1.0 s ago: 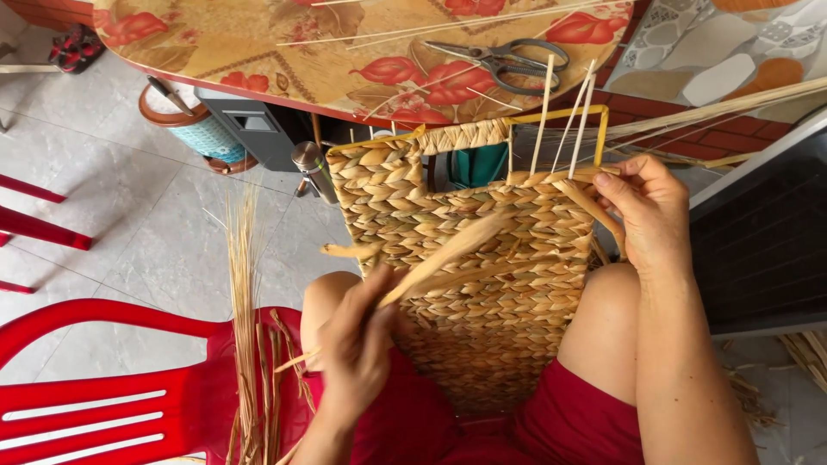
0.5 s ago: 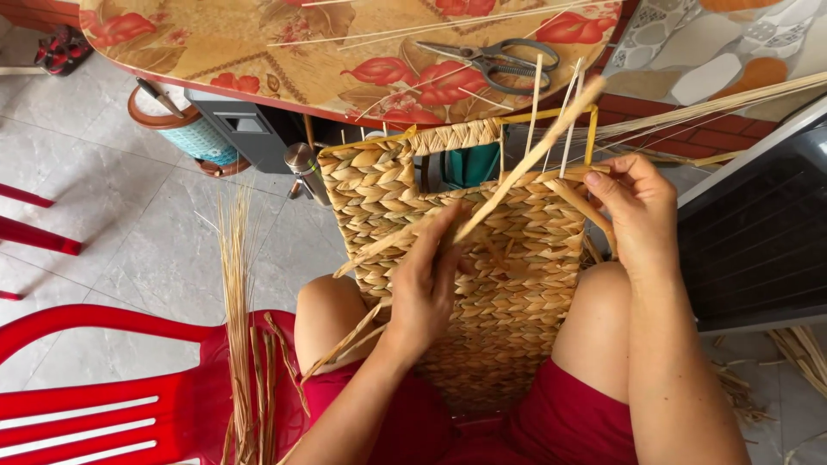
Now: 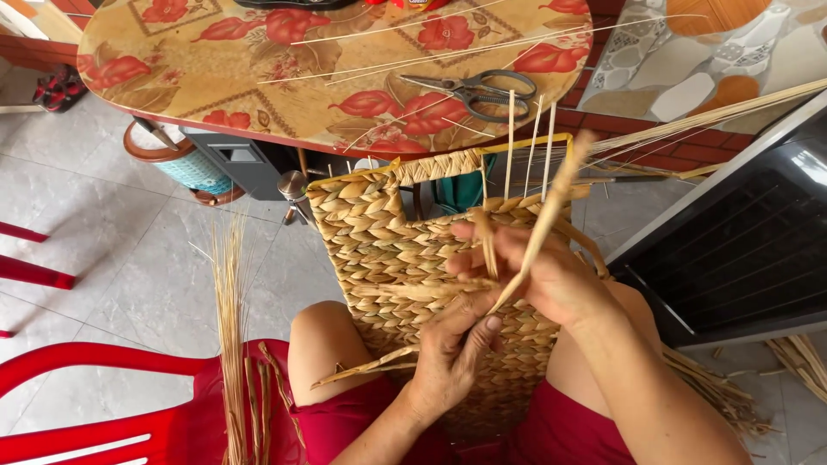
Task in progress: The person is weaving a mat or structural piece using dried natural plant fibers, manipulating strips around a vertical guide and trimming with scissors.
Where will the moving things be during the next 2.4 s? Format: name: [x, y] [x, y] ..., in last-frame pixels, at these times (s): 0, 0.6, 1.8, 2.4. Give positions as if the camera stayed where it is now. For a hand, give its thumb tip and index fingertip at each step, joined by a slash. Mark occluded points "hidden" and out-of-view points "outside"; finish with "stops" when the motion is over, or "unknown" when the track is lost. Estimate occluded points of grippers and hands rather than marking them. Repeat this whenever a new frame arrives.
bunch of dried plant fiber strips: [501, 297] [501, 287] [508, 202] [545, 198]
left hand: [497, 320]/[507, 289] [462, 318]/[477, 315] [487, 198]/[496, 180] [411, 163]/[420, 156]
right hand: [508, 231]/[471, 227] [488, 214]/[454, 206] [513, 210]/[510, 180] [647, 226]/[623, 212]

